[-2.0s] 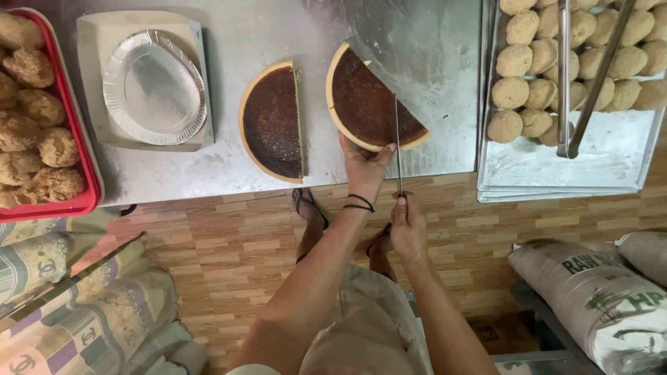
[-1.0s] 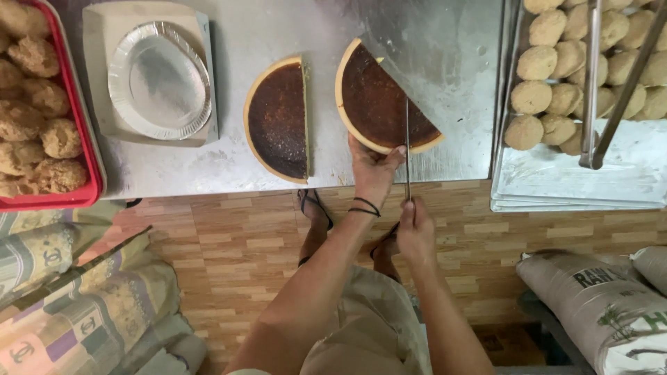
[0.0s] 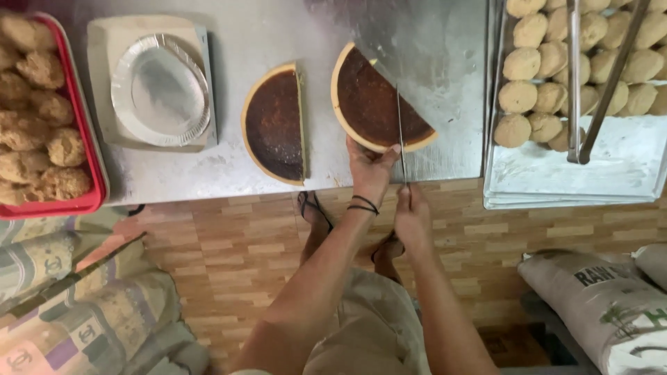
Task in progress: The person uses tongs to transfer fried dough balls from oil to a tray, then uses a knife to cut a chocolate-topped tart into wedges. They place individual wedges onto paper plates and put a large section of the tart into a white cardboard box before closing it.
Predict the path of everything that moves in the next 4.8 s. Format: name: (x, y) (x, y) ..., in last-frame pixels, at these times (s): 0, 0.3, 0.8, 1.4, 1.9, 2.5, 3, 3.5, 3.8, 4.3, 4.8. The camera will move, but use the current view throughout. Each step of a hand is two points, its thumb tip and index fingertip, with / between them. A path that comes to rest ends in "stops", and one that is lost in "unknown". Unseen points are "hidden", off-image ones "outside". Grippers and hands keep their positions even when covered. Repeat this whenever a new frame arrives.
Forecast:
kitchen knife with black handle: (401, 148) (400, 137) (404, 160) (428, 249) (566, 281) (433, 244) (363, 229) (389, 219) (414, 229) (512, 267) (458, 205)
chocolate-topped tart section, cut down to a wedge: (374, 106) (373, 100) (375, 105) (378, 107) (371, 103) (371, 103) (371, 103) (371, 103) (371, 103) (369, 102) (384, 133)
chocolate-topped tart wedge: hidden hidden hidden hidden (423, 126) (182, 131) (150, 105) (168, 107) (126, 110) (133, 110) (133, 110)
left hand: (398, 144)/(350, 123) (398, 146)/(354, 121) (410, 151)/(349, 128) (413, 154)/(371, 141) (435, 142)/(424, 141) (177, 154)/(176, 143) (128, 120)/(137, 118) (144, 121)/(149, 120) (148, 121)/(142, 109) (347, 112)/(352, 120) (366, 144)/(358, 146)
right hand: (408, 191)/(398, 198) (408, 185)/(398, 190) (407, 178)/(395, 190) (437, 290)/(427, 288) (556, 334)/(543, 328) (443, 298)/(432, 297) (369, 287)/(364, 289) (393, 272)/(387, 270) (409, 282)/(399, 278) (513, 314)/(496, 316) (469, 248)/(460, 264)

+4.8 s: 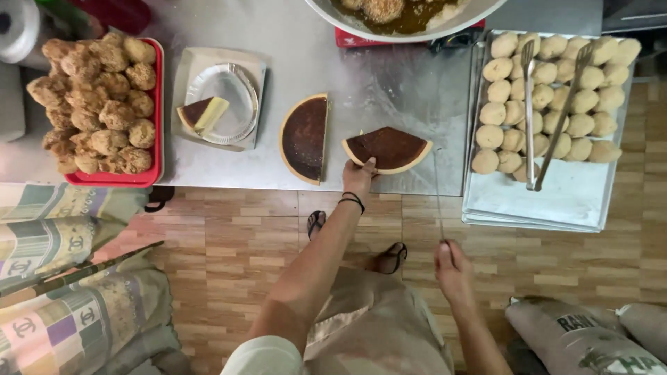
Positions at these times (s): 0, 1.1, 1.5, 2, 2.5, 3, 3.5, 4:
kitchen knife with black handle: (439, 208) (393, 169) (391, 170) (390, 165) (387, 179) (392, 215) (399, 192) (369, 179)
chocolate-topped tart section, cut down to a wedge: (387, 150) (389, 146) (388, 147) (388, 146) (388, 145) (388, 146) (365, 156) (355, 157)
left hand: (372, 157)/(365, 159) (388, 163)/(371, 159) (387, 162)/(370, 159) (386, 163)/(371, 159) (388, 165)/(363, 156) (387, 159)/(357, 151) (352, 166)/(343, 169) (348, 170)/(335, 164)
right hand: (445, 244)/(437, 256) (399, 199)/(390, 203) (395, 202)/(388, 209) (395, 194)/(387, 201) (386, 184)/(379, 191) (396, 246)/(394, 252) (403, 228)/(391, 236) (376, 211)/(365, 217)

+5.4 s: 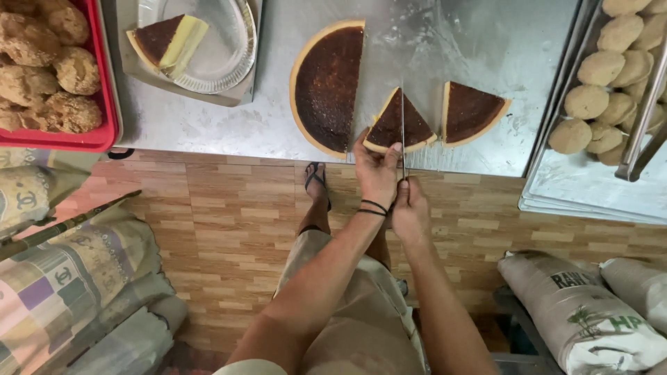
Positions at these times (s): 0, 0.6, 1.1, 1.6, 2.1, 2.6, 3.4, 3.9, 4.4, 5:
kitchen knife with black handle: (402, 144) (402, 135) (402, 153) (403, 142) (408, 163) (417, 204) (539, 223) (504, 160) (502, 156) (499, 143)
chocolate-topped tart section, cut down to a wedge: (399, 125) (398, 120) (398, 126) (399, 118) (397, 117) (393, 119) (379, 115) stops
chocolate-topped tart wedge: (471, 111) (471, 111) (471, 111) (471, 111) (471, 111) (471, 111) (478, 132) (479, 130) (477, 130) (473, 126)
left hand: (398, 148)/(367, 134) (397, 149)/(367, 135) (394, 148)/(367, 133) (397, 144)/(369, 127) (405, 145)/(367, 121) (409, 142)/(367, 124) (468, 140)/(459, 143) (475, 147)/(460, 145) stops
right hand: (408, 185)/(399, 197) (409, 182)/(398, 193) (406, 193)/(397, 201) (406, 184)/(397, 195) (407, 177)/(396, 191) (416, 229)/(406, 231) (519, 260)/(502, 267) (484, 191)/(468, 200) (485, 199)/(470, 210) (486, 188)/(471, 200)

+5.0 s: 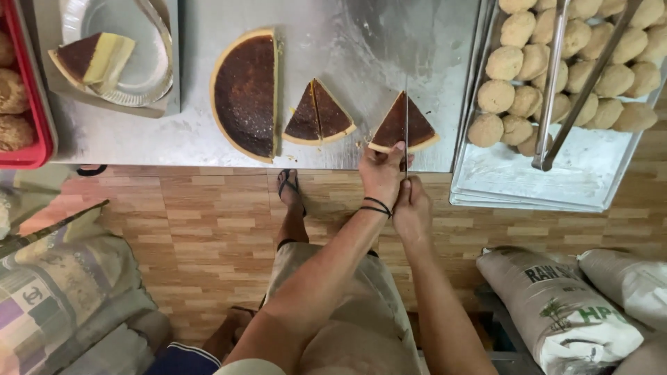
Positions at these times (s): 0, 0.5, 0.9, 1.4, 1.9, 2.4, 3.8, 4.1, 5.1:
kitchen knife with black handle: (405, 141) (407, 145) (406, 150) (405, 164) (409, 232) (450, 102) (411, 75) stops
chocolate-topped tart wedge: (400, 126) (399, 126) (397, 126) (399, 126) (394, 122) (388, 141) (92, 27) (98, 23) (91, 28)
chocolate-topped tart wedge: hidden hidden hidden (427, 128) (427, 128) (427, 128) (145, 73) (90, 64) (104, 69)
left hand: (402, 145)/(395, 141) (401, 145)/(392, 139) (401, 144)/(391, 139) (413, 154)/(376, 131) (409, 143)/(378, 129) (387, 155)/(380, 146) (64, 16)/(76, 20) (71, 14)/(80, 20) (50, 3)/(65, 3)
right hand: (411, 186)/(400, 199) (415, 186)/(402, 200) (411, 178)/(400, 192) (407, 177)/(395, 181) (416, 260)/(410, 256) (446, 166)/(462, 146) (184, 117)/(194, 99) (122, 97)/(127, 96) (108, 90)/(119, 88)

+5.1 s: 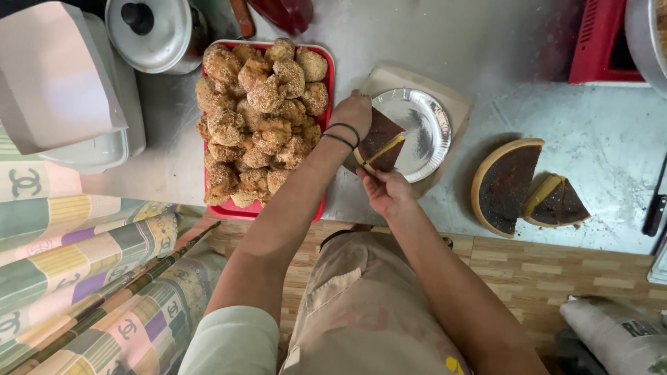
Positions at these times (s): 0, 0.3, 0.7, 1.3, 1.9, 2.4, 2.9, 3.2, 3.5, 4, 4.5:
chocolate-topped tart section, cut down to a wedge: (544, 203) (544, 203) (544, 203) (544, 203) (544, 203) (546, 210) (546, 206) (558, 252) (452, 255) (350, 188) (357, 177)
chocolate-topped tart wedge: (572, 204) (572, 204) (572, 204) (572, 204) (572, 204) (569, 207) (640, 228) (661, 219) (536, 184) (407, 165) (400, 164)
left hand: (361, 108)/(362, 105) (361, 110)/(367, 105) (355, 115)/(365, 101) (364, 155)/(356, 132) (365, 195)/(366, 182) (544, 232)/(528, 228) (547, 215)/(544, 218) (544, 256)/(542, 250) (446, 261)/(447, 249) (341, 197)/(343, 191) (346, 187)/(347, 181)
right hand: (377, 170)/(376, 166) (377, 171)/(379, 165) (372, 174)/(369, 171) (378, 173)/(374, 174) (503, 228)/(506, 220) (572, 210)/(571, 213) (639, 240)/(652, 247) (666, 232)/outside (550, 197)/(554, 195) (412, 180)/(414, 180) (404, 178)/(405, 179)

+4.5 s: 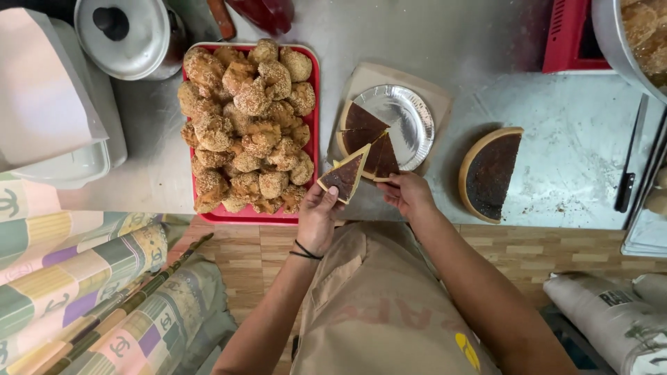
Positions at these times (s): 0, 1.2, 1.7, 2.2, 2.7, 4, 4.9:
chocolate-topped tart section, cut down to a wedge: (346, 175) (425, 159) (409, 153) (404, 156) stops
left hand: (335, 186)/(336, 180) (424, 179)/(419, 175) (353, 184)/(331, 164) (354, 173)/(339, 152) (351, 121)/(345, 104) (337, 122)/(339, 103) (410, 237)/(410, 212)
right hand: (391, 173)/(392, 173) (428, 170)/(427, 166) (419, 161)/(423, 157) (415, 159)/(421, 153) (413, 164)/(420, 153) (417, 167)/(430, 150) (556, 240)/(561, 233)

